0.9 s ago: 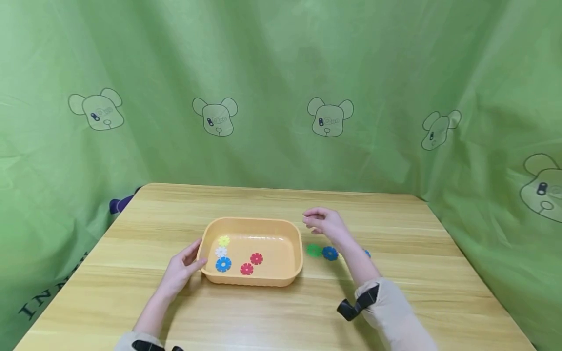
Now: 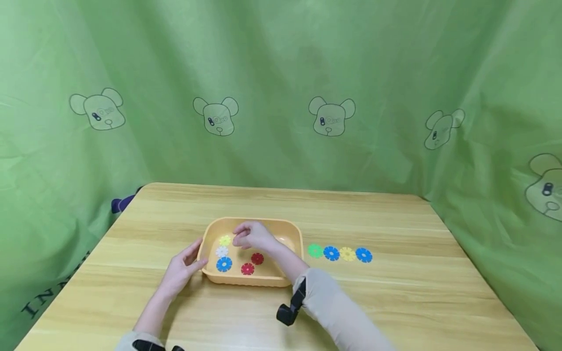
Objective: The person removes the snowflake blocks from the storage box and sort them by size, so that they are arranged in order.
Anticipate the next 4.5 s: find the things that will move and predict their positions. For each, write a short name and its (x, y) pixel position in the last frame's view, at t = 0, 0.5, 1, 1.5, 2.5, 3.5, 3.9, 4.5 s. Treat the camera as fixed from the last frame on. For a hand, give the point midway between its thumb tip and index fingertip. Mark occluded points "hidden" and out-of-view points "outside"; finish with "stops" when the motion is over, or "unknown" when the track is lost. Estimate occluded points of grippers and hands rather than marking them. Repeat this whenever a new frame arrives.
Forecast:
blue snowflake block: (224, 264) (224, 264) (224, 264) (223, 264) (230, 256) (272, 233) (303, 239) (358, 252)
right hand: (248, 237) (238, 246) (241, 256) (239, 263) (245, 252) (288, 228) (320, 234) (373, 246)

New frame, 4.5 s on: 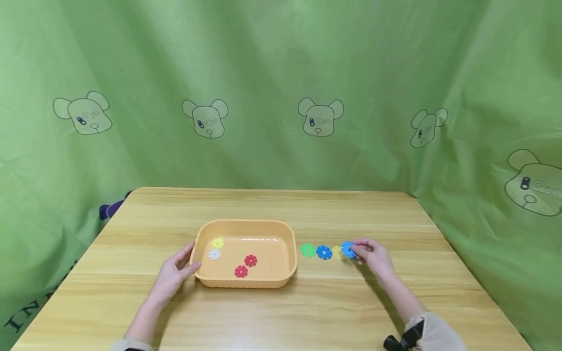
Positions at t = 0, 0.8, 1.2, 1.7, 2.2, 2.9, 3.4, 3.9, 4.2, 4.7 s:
blue snowflake block: (350, 250) (375, 251) stops
right hand: (365, 243) (391, 248) (389, 249) (389, 247) (374, 230) (314, 215) (280, 230) (265, 246) (264, 253) (265, 260)

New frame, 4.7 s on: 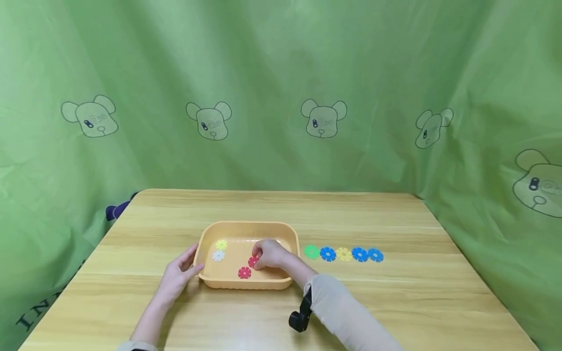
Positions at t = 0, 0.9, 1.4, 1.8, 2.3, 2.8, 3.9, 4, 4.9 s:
red snowflake block: (254, 261) (257, 257) (268, 244) (286, 234) (325, 233) (361, 244) (389, 255) stops
right hand: (268, 262) (272, 253) (284, 241) (302, 231) (340, 230) (375, 241) (404, 251) (404, 251) (402, 246)

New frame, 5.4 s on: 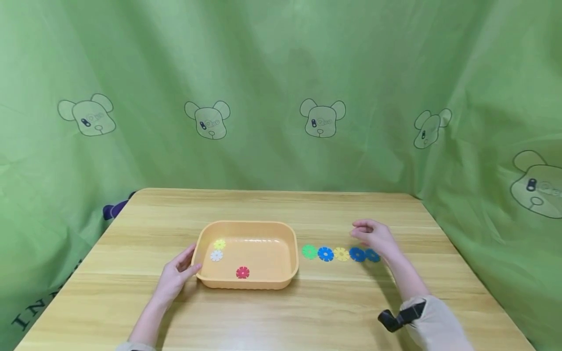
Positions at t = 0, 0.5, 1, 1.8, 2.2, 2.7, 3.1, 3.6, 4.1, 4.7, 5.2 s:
red snowflake block: (242, 273) (242, 273) (242, 273) (242, 273) (242, 273) (242, 273) (247, 266) (255, 254) (268, 242) (306, 230) (346, 238)
right hand: (364, 227) (327, 222) (288, 231) (259, 259) (257, 267) (257, 272) (263, 262) (271, 249) (285, 238) (322, 227) (361, 236)

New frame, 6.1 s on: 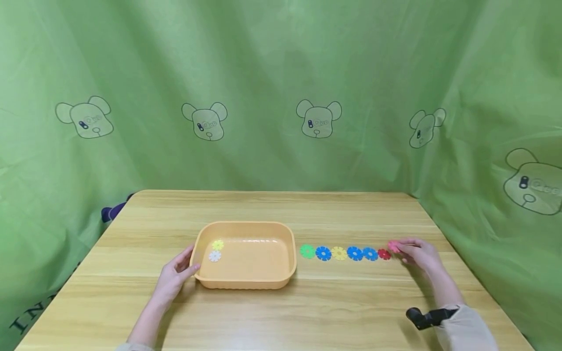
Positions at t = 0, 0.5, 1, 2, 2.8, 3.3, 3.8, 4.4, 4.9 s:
right hand: (406, 244) (412, 250) (413, 250) (377, 231) (304, 226) (265, 231) (238, 238) (231, 250) (229, 256)

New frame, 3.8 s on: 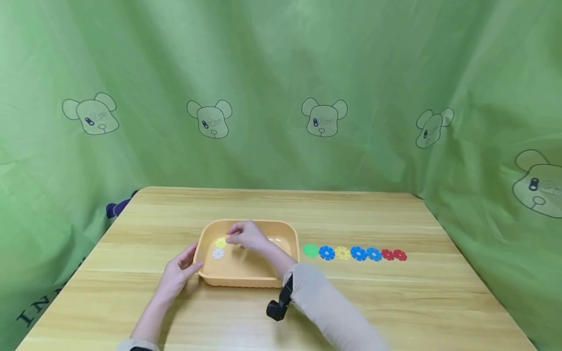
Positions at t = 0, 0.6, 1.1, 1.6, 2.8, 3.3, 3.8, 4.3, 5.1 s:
white snowflake block: (218, 253) (218, 253) (218, 255) (219, 258) (269, 240) (316, 241) (370, 247) (405, 250) (413, 253)
right hand: (242, 237) (235, 248) (232, 254) (235, 257) (282, 237) (329, 235) (383, 241) (419, 248) (431, 252)

